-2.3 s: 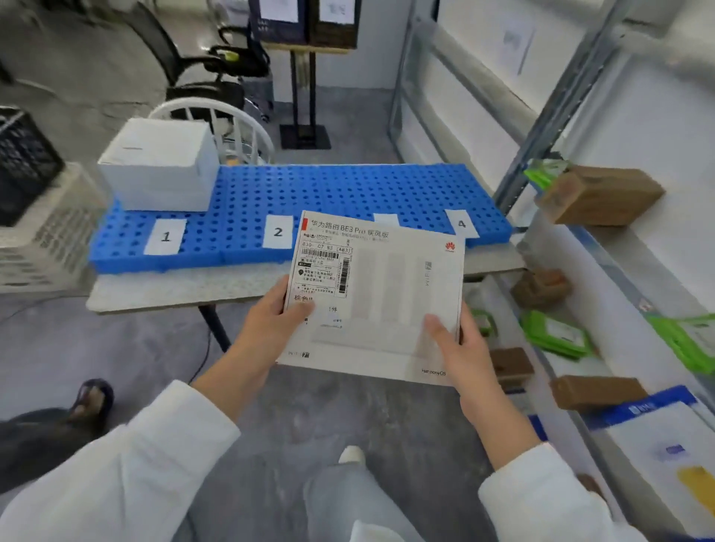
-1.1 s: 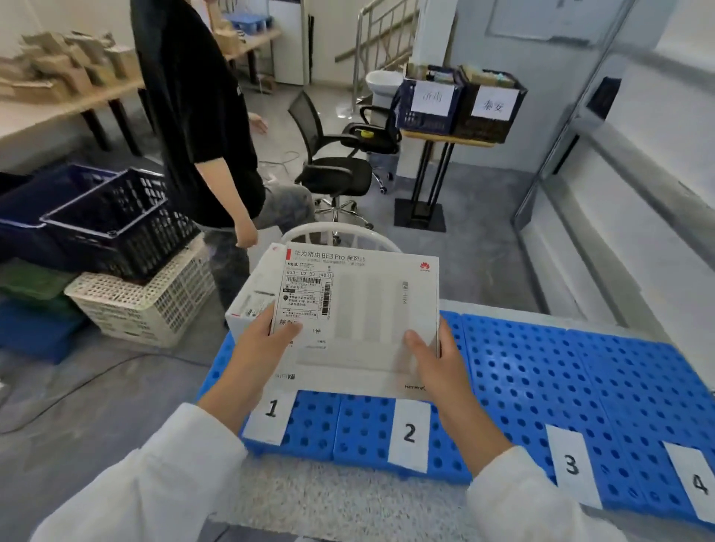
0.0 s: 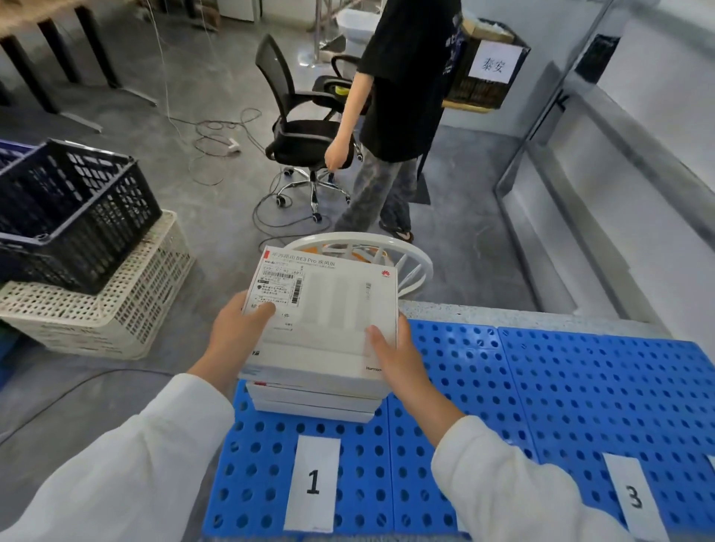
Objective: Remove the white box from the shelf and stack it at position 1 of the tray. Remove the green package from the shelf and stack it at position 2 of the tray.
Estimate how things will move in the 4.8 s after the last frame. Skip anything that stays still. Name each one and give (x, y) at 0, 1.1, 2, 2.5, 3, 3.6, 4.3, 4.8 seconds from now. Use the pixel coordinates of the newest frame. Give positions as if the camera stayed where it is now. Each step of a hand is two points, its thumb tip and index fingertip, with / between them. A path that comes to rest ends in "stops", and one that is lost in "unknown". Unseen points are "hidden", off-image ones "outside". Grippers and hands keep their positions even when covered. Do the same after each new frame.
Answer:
left hand: (269, 303)/(269, 293) outside unknown
right hand: (372, 323)/(389, 306) outside unknown

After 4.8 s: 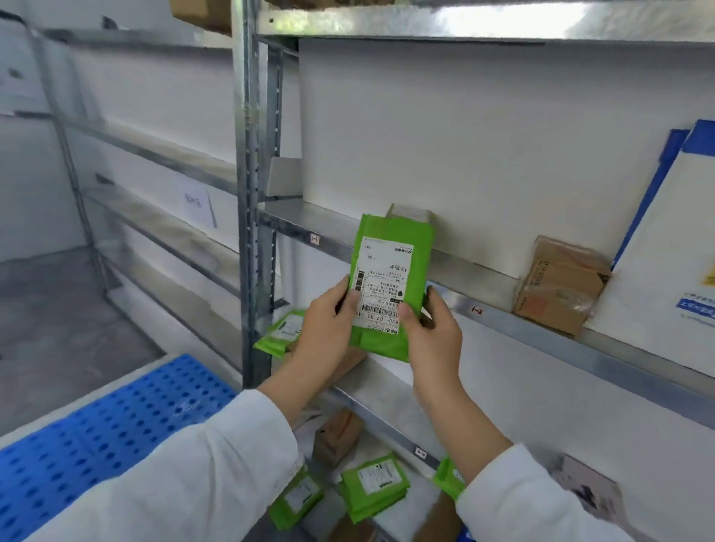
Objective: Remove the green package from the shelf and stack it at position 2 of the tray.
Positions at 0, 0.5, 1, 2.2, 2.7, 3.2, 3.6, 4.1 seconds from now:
green package with white label: (387, 286) (165, 441) outside outside outside outside stops
left hand: (357, 290)/(367, 276) (115, 483)/(113, 447) outside outside outside outside outside (197, 352)/(203, 318)
right hand: (400, 305)/(412, 282) (191, 458)/(202, 417) outside outside outside outside outside (236, 362)/(252, 355)

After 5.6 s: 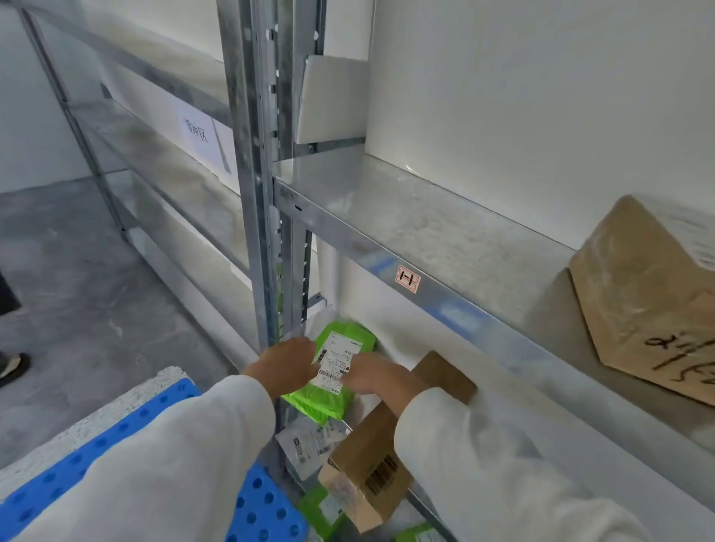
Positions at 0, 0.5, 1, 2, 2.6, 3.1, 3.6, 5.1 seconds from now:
green package with white label: (332, 369) (334, 368) (327, 349) outside outside outside outside hidden
left hand: (318, 360)/(311, 352) (314, 360)/(311, 371) (304, 343)/(304, 367) outside outside outside outside outside
right hand: (342, 371)/(351, 365) (338, 377)/(338, 377) (336, 343)/(328, 352) (55, 514)/(75, 511) outside outside outside outside

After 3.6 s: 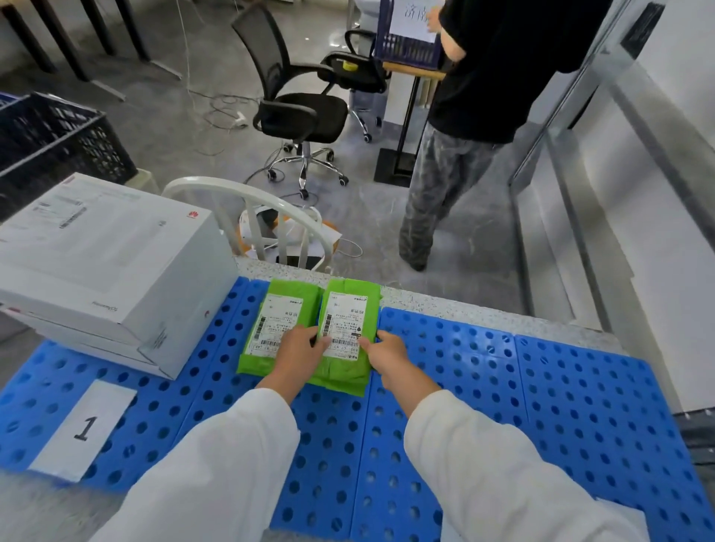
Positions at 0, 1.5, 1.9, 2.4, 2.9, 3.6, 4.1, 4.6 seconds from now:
left hand: (329, 335)/(317, 348) outside unknown
right hand: (362, 337)/(373, 334) outside unknown

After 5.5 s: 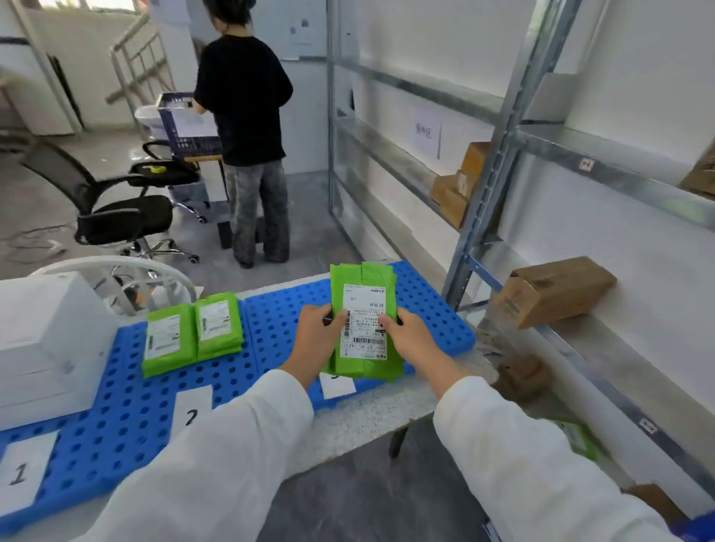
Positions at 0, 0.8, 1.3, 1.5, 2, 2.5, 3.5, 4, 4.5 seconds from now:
green package with white label: (364, 321) (154, 306) (152, 322) (153, 325) (135, 298) hidden hidden hidden hidden
left hand: (345, 312)/(340, 331) (149, 313)/(144, 325) (144, 327)/(148, 333) (144, 329)/(146, 328) (219, 268)/(221, 251) (483, 296)/(484, 275) unknown
right hand: (380, 313)/(378, 314) (178, 301)/(184, 305) (171, 319)/(186, 326) (175, 322)/(183, 330) (237, 273)/(254, 260) (521, 334)/(547, 323) unknown

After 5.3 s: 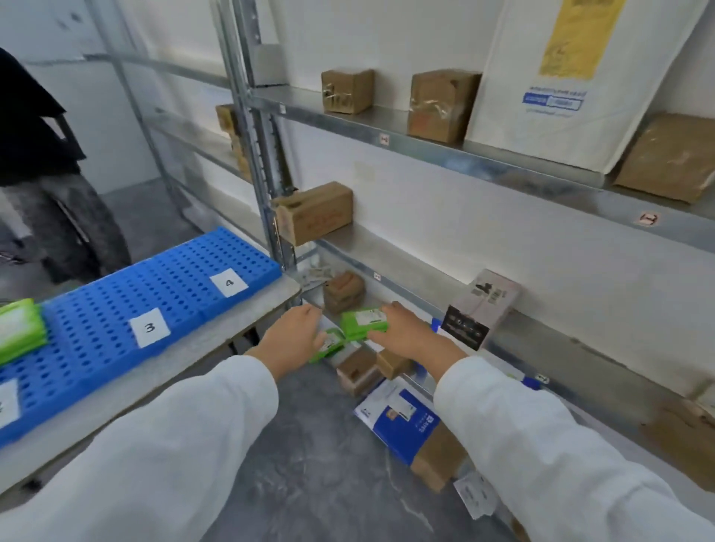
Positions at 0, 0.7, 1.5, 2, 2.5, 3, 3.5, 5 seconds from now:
green package with white label: (364, 323) (364, 323) (364, 323) (367, 321) (360, 323) (329, 291) (232, 263) outside
left hand: (325, 329)/(320, 312) (280, 295)/(281, 284) (340, 303)/(340, 300) (356, 318)/(354, 308) (344, 319)/(344, 321) (309, 292)/(306, 300) (212, 273)/(219, 276) outside
right hand: (365, 333)/(376, 320) (312, 305)/(326, 299) (356, 312)/(367, 315) (360, 321)/(364, 332) (362, 331)/(367, 337) (335, 306)/(339, 297) (245, 276)/(247, 264) (15, 316)/(26, 301)

